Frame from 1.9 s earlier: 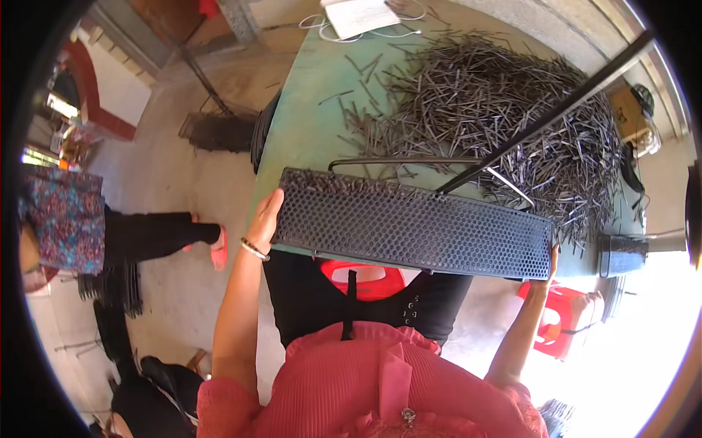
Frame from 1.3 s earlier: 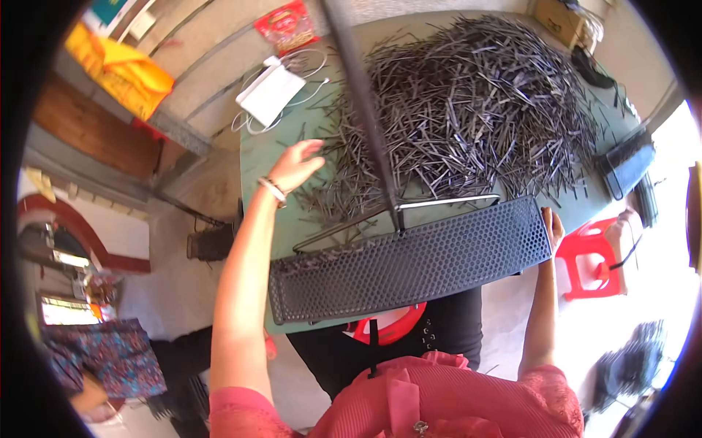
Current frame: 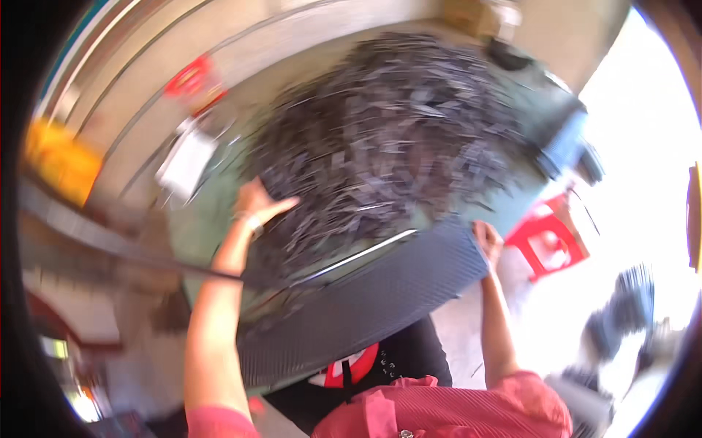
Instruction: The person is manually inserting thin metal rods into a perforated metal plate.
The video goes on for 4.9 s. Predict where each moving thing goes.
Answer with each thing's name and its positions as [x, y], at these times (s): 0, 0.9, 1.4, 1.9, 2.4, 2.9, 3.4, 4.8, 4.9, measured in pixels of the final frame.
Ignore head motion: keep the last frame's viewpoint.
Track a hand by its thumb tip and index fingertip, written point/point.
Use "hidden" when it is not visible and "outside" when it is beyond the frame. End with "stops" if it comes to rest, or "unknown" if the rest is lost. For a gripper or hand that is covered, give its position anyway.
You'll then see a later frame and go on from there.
black perforated metal plate with hook frame: [367, 303] [369, 303] [376, 301] [377, 299] [385, 298] [390, 298] [386, 300] [398, 288] [396, 287]
bundle of thin dark metal rods: hidden hidden [289, 203] [219, 207] [236, 206] [258, 214] [257, 221] [267, 226] [258, 224]
left hand: [294, 203]/[270, 181] [293, 221]/[269, 186] [287, 224]/[277, 215] [235, 208]/[234, 210] [244, 219]/[237, 220] [264, 225]/[244, 209] [259, 245]/[247, 229] [260, 251]/[258, 243] [257, 248]/[252, 235]
right hand: [478, 223]/[474, 225] [489, 222]/[484, 226] [487, 217]/[482, 229] [488, 216]/[485, 229] [490, 217]/[487, 229] [499, 215]/[492, 222] [492, 215]/[486, 224] [500, 220]/[502, 210] [498, 219]/[496, 209]

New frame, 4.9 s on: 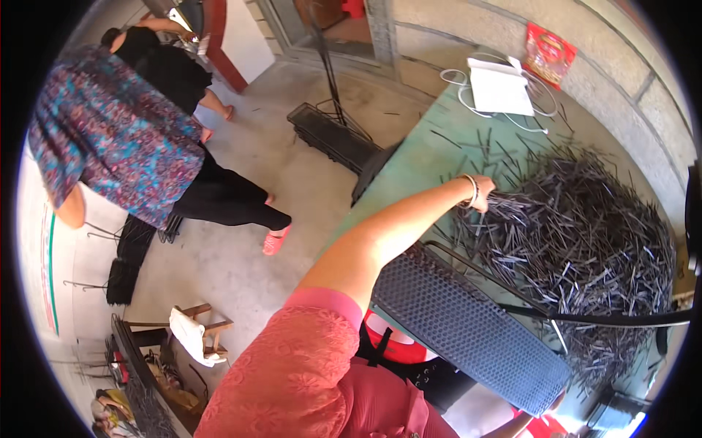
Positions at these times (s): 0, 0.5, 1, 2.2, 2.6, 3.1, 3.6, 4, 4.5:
black perforated metal plate with hook frame: [469, 334] [461, 332] [459, 338] [476, 343] [484, 344] [464, 329] [462, 328] [466, 336] [461, 330]
bundle of thin dark metal rods: [500, 200] [496, 175] [506, 184] [499, 170] [512, 209] [502, 180] [503, 174] [480, 171] [491, 155]
left hand: [480, 210]/[484, 197] [501, 200]/[500, 184] [514, 202]/[513, 188] [519, 185]/[514, 174] [517, 207]/[513, 205] [513, 195]/[506, 195] [515, 188]/[511, 181] [489, 183]/[487, 165] [510, 153]/[504, 160]
right hand: [555, 390]/[561, 384] [563, 387]/[559, 383] [563, 388]/[556, 386] [551, 387]/[560, 381] [552, 349]/[559, 342] [560, 385]/[557, 382] stops

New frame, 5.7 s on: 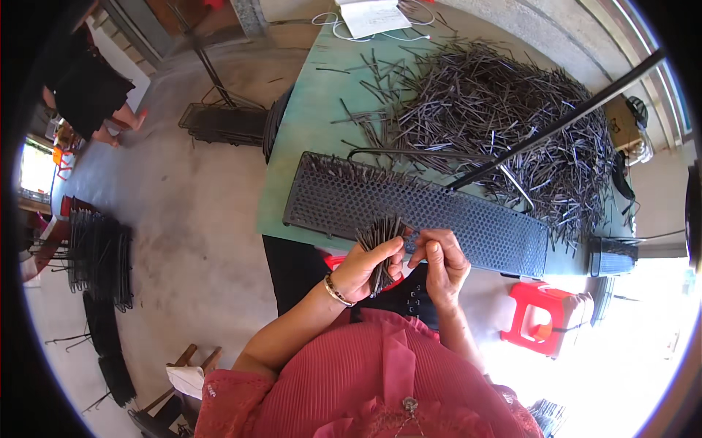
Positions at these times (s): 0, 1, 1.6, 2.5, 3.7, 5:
bundle of thin dark metal rods: [381, 250] [395, 258] [382, 262] [372, 261] [376, 263] [369, 258]
small pinch of thin metal rods: hidden hidden hidden [414, 220] [378, 176] hidden
left hand: [398, 239]/[408, 235] [414, 253]/[418, 252] [401, 262]/[402, 260] [386, 254]/[393, 253] [388, 259]/[397, 259] [383, 261]/[387, 254]
right hand: [432, 243]/[423, 235] [427, 256]/[423, 248] [455, 255]/[454, 260] [438, 209]/[437, 199] [386, 168]/[391, 158] [388, 209]/[394, 196]

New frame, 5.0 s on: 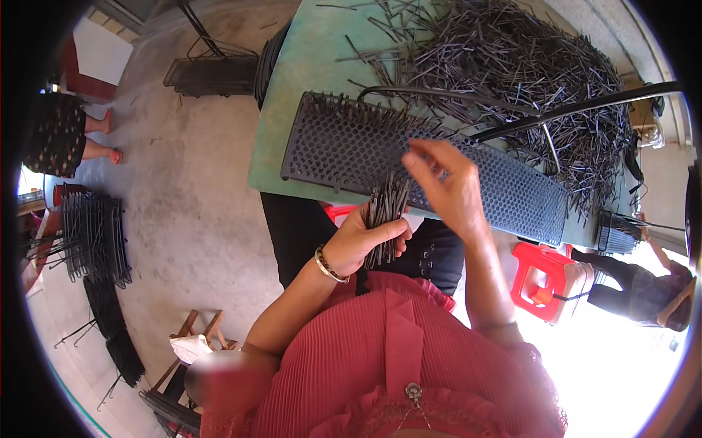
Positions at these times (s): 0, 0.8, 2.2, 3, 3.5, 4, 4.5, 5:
bundle of thin dark metal rods: [385, 217] [393, 221] [392, 223] [393, 224] [393, 220] [394, 222] [395, 222] [400, 224]
left hand: [403, 222]/[406, 213] [408, 225]/[414, 221] [408, 226]/[413, 221] [408, 219]/[417, 218] [406, 220]/[418, 218] [407, 222]/[416, 222] [411, 222]/[420, 224] [412, 215]/[423, 210]
right hand: [411, 161]/[417, 146] [457, 110]/[454, 106] [435, 122]/[436, 112] [443, 119]/[446, 107] [438, 125]/[438, 111] [439, 128]/[443, 112] [448, 130]/[449, 113] [427, 197]/[424, 196]

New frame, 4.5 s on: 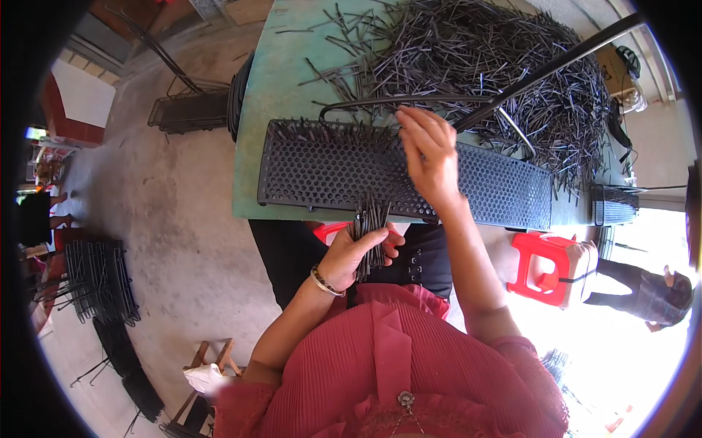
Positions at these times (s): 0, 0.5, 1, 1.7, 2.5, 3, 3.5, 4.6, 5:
bundle of thin dark metal rods: [370, 232] [374, 233] [374, 229] [381, 231] [380, 233] [379, 233] [388, 232] [389, 230] [381, 235]
small pinch of thin metal rods: hidden [392, 220] [413, 197] [438, 137] [431, 138] [426, 139] [438, 134] hidden hidden
left hand: [384, 230]/[395, 231] [385, 223]/[396, 216] [391, 221]/[396, 216] [398, 229]/[405, 227] [395, 232]/[404, 227] [394, 232]/[402, 228] [401, 229]/[411, 225] [404, 228]/[412, 226] [398, 226]/[406, 221]
right hand: [404, 134]/[402, 117] [395, 203]/[394, 203] [431, 176]/[425, 173] [451, 137]/[452, 128] [440, 140]/[442, 129] [436, 139]/[439, 128] [443, 137]/[456, 119] [422, 180]/[425, 165] [436, 167]/[432, 165]

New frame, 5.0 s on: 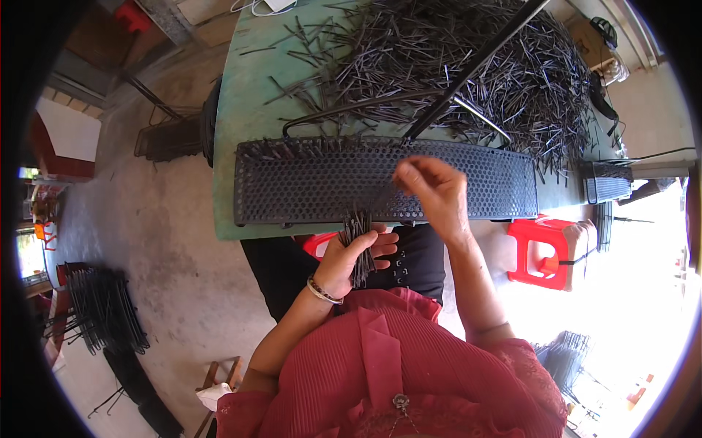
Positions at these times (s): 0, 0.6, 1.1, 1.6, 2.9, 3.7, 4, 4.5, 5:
small pinch of thin metal rods: [385, 193] [373, 137] [367, 139] [361, 141] [349, 143] [353, 146] [356, 144] stops
right hand: [403, 168]/[400, 167] [383, 130]/[385, 121] [378, 137]/[382, 127] [368, 144]/[370, 130] [359, 138]/[367, 130] [360, 145]/[365, 137] [361, 148]/[365, 137] [364, 140]/[369, 132] [364, 139]/[367, 130]

